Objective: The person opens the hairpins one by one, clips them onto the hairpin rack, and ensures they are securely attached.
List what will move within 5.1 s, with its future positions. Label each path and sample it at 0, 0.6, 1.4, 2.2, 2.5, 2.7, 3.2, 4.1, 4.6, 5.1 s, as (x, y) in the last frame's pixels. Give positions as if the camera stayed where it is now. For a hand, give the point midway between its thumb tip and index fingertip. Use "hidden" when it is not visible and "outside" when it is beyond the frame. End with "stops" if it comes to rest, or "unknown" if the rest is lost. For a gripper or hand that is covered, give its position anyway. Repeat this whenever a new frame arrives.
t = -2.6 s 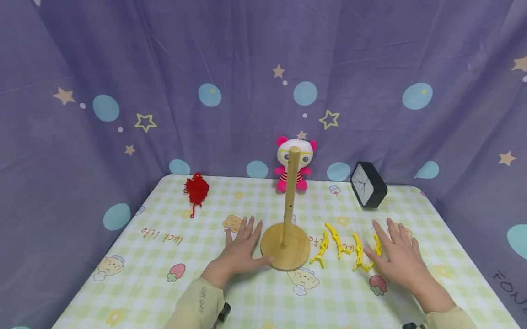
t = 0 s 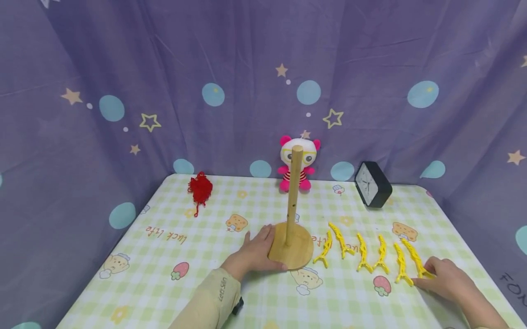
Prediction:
yellow hair clip: (416, 259) (416, 258) (410, 234) (373, 223) (363, 222) (356, 223) (339, 222) (305, 228) (295, 230) (293, 233)
right hand: (413, 278) (414, 275) (414, 243) (380, 233) (370, 231) (363, 230) (345, 227) (311, 229) (301, 231) (300, 233)

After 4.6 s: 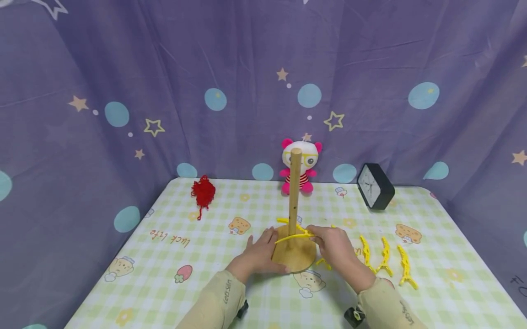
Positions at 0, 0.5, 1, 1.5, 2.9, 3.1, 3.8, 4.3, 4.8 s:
yellow hair clip: (405, 265) (405, 265) (405, 265) (405, 265) (405, 265) (406, 265) (410, 258) (397, 238) (372, 225)
right hand: (303, 233) (302, 235) (306, 235) (330, 238) (398, 280) (397, 282) (402, 270) (394, 250) (376, 236)

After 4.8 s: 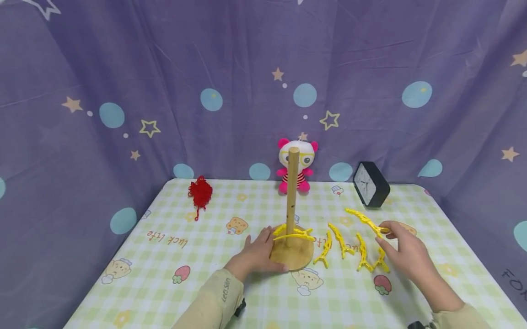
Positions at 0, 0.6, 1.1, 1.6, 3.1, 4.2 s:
yellow hair clip: (368, 222) (349, 215) (331, 216) (324, 223) (294, 228) (294, 232)
right hand: (372, 233) (354, 222) (339, 222) (332, 225) (299, 229) (332, 231)

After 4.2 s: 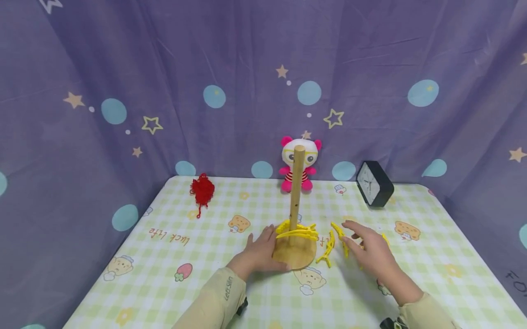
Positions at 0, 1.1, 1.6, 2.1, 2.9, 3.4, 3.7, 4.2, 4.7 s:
yellow hair clip: (385, 252) (385, 252) (385, 251) (386, 250) (386, 240) (379, 228) (375, 222) (361, 216) (352, 216)
right hand: (336, 231) (379, 253) (377, 264) (379, 268) (383, 254) (380, 239) (379, 233) (368, 227) (361, 224)

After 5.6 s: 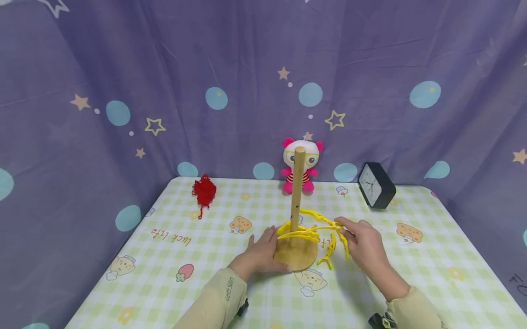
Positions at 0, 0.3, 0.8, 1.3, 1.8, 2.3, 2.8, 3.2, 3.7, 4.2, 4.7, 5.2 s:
yellow hair clip: (322, 222) (310, 224) (299, 225) (298, 229) stops
yellow hair clip: (367, 252) (367, 252) (367, 252) (367, 252) (367, 252) (367, 252) (367, 252) (367, 252) (368, 253) (368, 248) (368, 233) (347, 220)
right hand: (332, 226) (320, 225) (310, 226) (308, 227) (330, 231) (353, 241) (360, 258) (359, 265) (359, 270) (362, 261) (365, 243) (354, 227)

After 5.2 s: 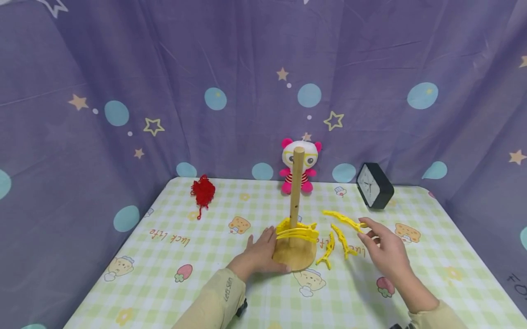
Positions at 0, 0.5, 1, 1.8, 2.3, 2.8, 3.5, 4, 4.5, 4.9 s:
yellow hair clip: (346, 220) (329, 220) (311, 220) (297, 225) stops
right hand: (352, 227) (338, 223) (317, 220) (307, 223) (327, 227) (344, 240) (341, 249) (339, 255) stops

